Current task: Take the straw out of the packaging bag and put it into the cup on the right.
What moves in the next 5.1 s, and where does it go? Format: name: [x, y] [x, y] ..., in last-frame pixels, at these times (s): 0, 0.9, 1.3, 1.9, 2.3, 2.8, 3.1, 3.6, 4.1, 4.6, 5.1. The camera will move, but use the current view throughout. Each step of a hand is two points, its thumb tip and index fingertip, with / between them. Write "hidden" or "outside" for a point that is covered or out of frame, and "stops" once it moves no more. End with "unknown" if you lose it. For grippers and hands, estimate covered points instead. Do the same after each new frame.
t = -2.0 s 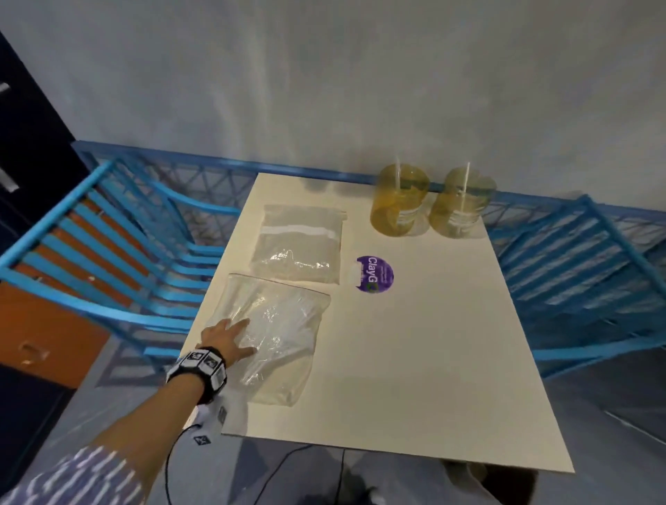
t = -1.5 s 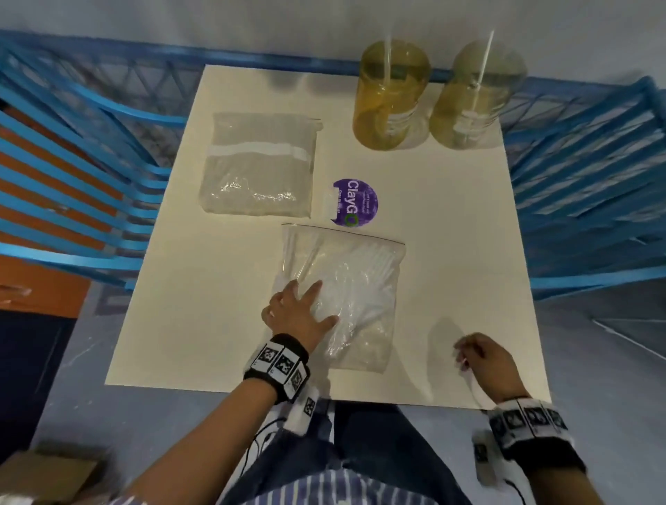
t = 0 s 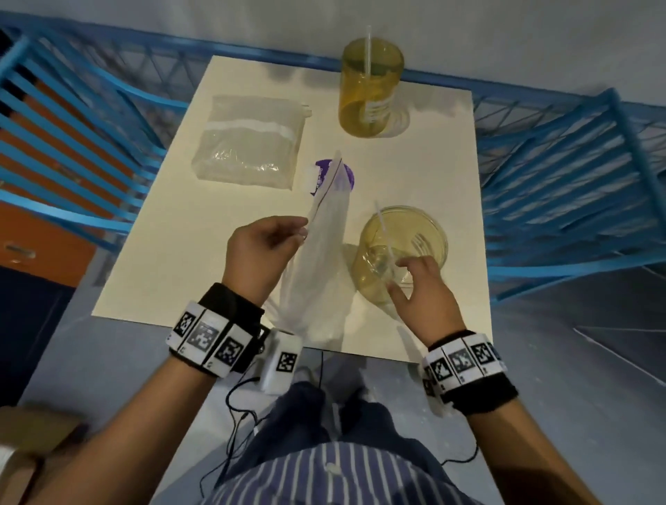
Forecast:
clear zip bag: [317, 255] [339, 277] [319, 273] [302, 249] [310, 254] [289, 265] [273, 260] [277, 265] [275, 272] [278, 254] [283, 258]
left hand: [302, 238]/[309, 222] [322, 287]/[296, 261] [300, 300]/[297, 279] [222, 204]/[228, 223] [273, 274]/[274, 268] [282, 312]/[260, 241] [271, 332]/[216, 230] [286, 322]/[227, 234] [282, 302]/[263, 284] [293, 291]/[238, 237] [293, 284]/[235, 238]
right hand: [391, 279]/[396, 269] [345, 286]/[351, 302] [340, 285]/[349, 296] [360, 192]/[359, 206] [354, 241]/[365, 230] [332, 210]/[304, 182] [314, 248]/[283, 193] [303, 230]/[286, 206] [305, 255]/[290, 244] [306, 266]/[302, 218] [290, 257]/[290, 245]

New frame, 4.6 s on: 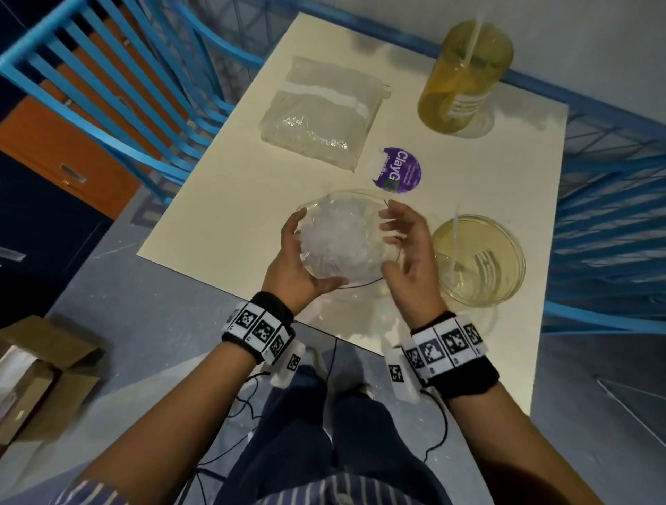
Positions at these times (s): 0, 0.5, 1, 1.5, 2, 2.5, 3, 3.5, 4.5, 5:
clear zip bag: [347, 242] [344, 246] [369, 239] [377, 237] [357, 241] [351, 236] [352, 228] [353, 229] [337, 235] [345, 226]
bunch of white wrapped straws: hidden [378, 235] [620, 198] [463, 245] [463, 245] [463, 245] hidden hidden hidden hidden
bunch of white wrapped straws: hidden hidden hidden hidden hidden [399, 227] [525, 176] [487, 243] hidden hidden
bunch of white wrapped straws: hidden hidden hidden hidden hidden hidden hidden hidden [365, 221] [495, 173]
left hand: [351, 283]/[305, 213] [349, 275]/[299, 213] [366, 279]/[323, 201] [378, 280]/[326, 207] [362, 282]/[316, 214] [351, 280]/[313, 210] [342, 268]/[308, 198] [342, 269]/[309, 201] [330, 273]/[307, 211] [331, 263]/[302, 195]
right hand: [379, 263]/[384, 209] [354, 246]/[356, 234] [610, 174]/[630, 166] [488, 244]/[549, 210] [368, 260]/[396, 212] [366, 227]/[383, 219] [519, 144]/[530, 136] [473, 238]/[523, 214] [335, 229]/[356, 203] [484, 143]/[482, 142]

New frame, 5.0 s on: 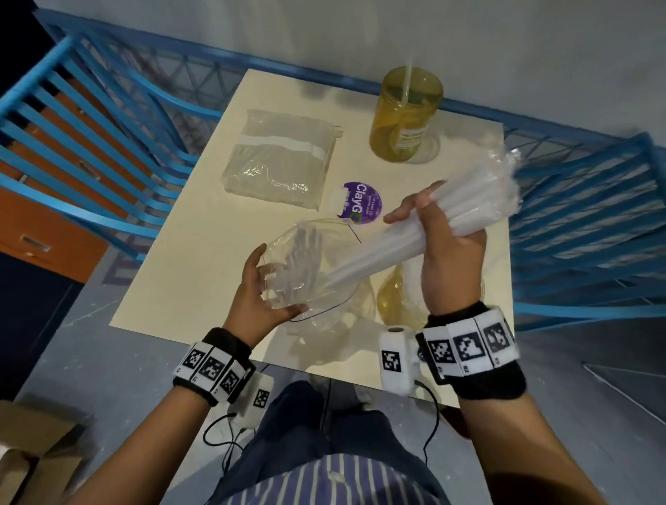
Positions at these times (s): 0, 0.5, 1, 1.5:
bunch of white wrapped straws: [427, 224] [475, 270] hidden hidden
left hand: [304, 309]/[268, 247] [308, 321]/[264, 268] [305, 324]/[261, 266] [311, 323]/[279, 262]
right hand: [413, 198]/[409, 200] [467, 256]/[481, 245] [327, 339]/[359, 250] [278, 283]/[293, 262]

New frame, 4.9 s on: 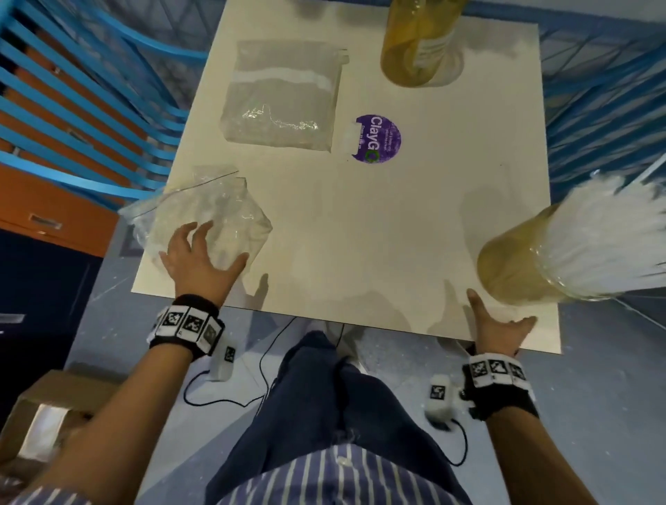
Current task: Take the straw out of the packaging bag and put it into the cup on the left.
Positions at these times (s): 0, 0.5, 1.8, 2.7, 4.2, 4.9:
clear zip bag with white stripe: [283, 95] [283, 95] [329, 215] [347, 244] [334, 236] [306, 257]
amber plastic cup: [419, 37] [419, 37] [443, 228] [448, 238] stops
left hand: [244, 254]/[211, 223] [348, 119]/[336, 96] [357, 291]/[334, 244] [356, 280]/[348, 277] [291, 186]/[314, 170] [281, 308]/[238, 256]
right hand: [472, 291]/[534, 315] [395, 138]/[419, 123] [436, 261]/[436, 258] [352, 266]/[355, 271] [394, 175]/[400, 190] [389, 224]/[332, 200]

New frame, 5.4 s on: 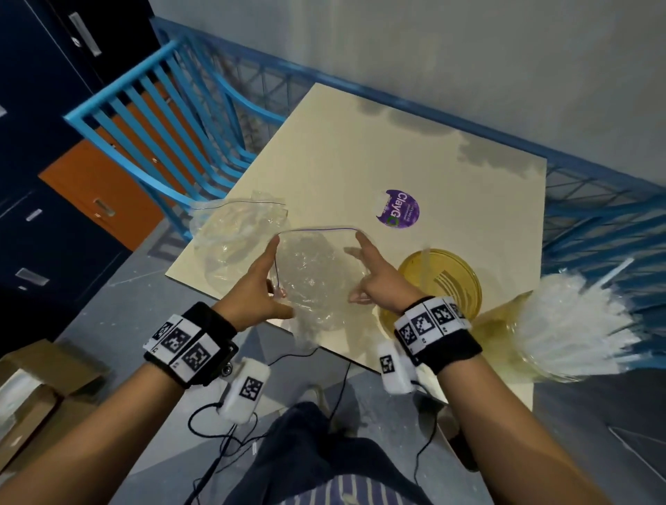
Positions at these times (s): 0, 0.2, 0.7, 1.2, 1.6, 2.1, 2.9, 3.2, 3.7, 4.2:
clear zip bag with white stripe: [318, 277] [327, 272] [334, 288] [324, 273] [331, 265] [327, 262] [340, 260] [340, 266] [334, 263] [326, 262]
bunch of clear wrapped straws: hidden hidden hidden hidden hidden [366, 262] [556, 232] [451, 270] stops
left hand: [298, 314]/[281, 234] [299, 304]/[292, 229] [313, 318]/[300, 238] [324, 306]/[293, 245] [328, 295]/[294, 233] [330, 293]/[291, 232] [329, 293]/[299, 224] [325, 294]/[295, 224] [313, 294]/[291, 223] [312, 295]/[293, 226]
right hand: [353, 295]/[353, 232] [366, 296]/[372, 230] [363, 304]/[364, 248] [357, 287]/[355, 246] [344, 295]/[376, 240] [346, 261]/[358, 244] [566, 202]/[618, 191] [435, 270]/[486, 244] [375, 269]/[418, 228] [316, 268]/[347, 234]

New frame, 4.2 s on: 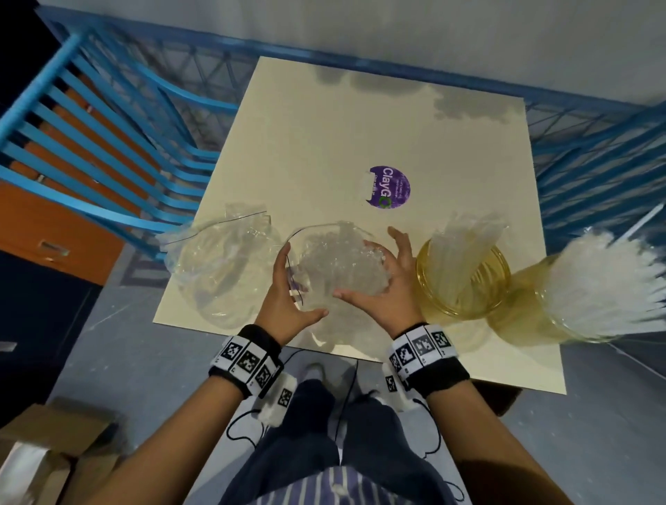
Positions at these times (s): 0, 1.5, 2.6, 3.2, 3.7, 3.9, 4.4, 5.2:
clear zip bag with white stripe: [335, 275] [351, 277] [340, 270] [338, 268] [345, 271] [348, 273] [347, 274] [341, 274]
bunch of clear wrapped straws: hidden hidden [368, 263] [403, 232] [486, 212] [592, 220] [501, 247] [497, 243]
left hand: [329, 314]/[289, 243] [338, 308]/[295, 238] [335, 304]/[300, 233] [335, 303]/[296, 230] [334, 300]/[296, 230] [335, 304]/[295, 233] [332, 306]/[294, 238] [324, 309]/[291, 243]
right hand: [332, 292]/[357, 244] [454, 263]/[518, 214] [341, 280]/[366, 249] [377, 241]/[392, 221] [468, 186]/[479, 171] [591, 192]/[618, 168] [469, 261]/[550, 206] [338, 318]/[397, 238]

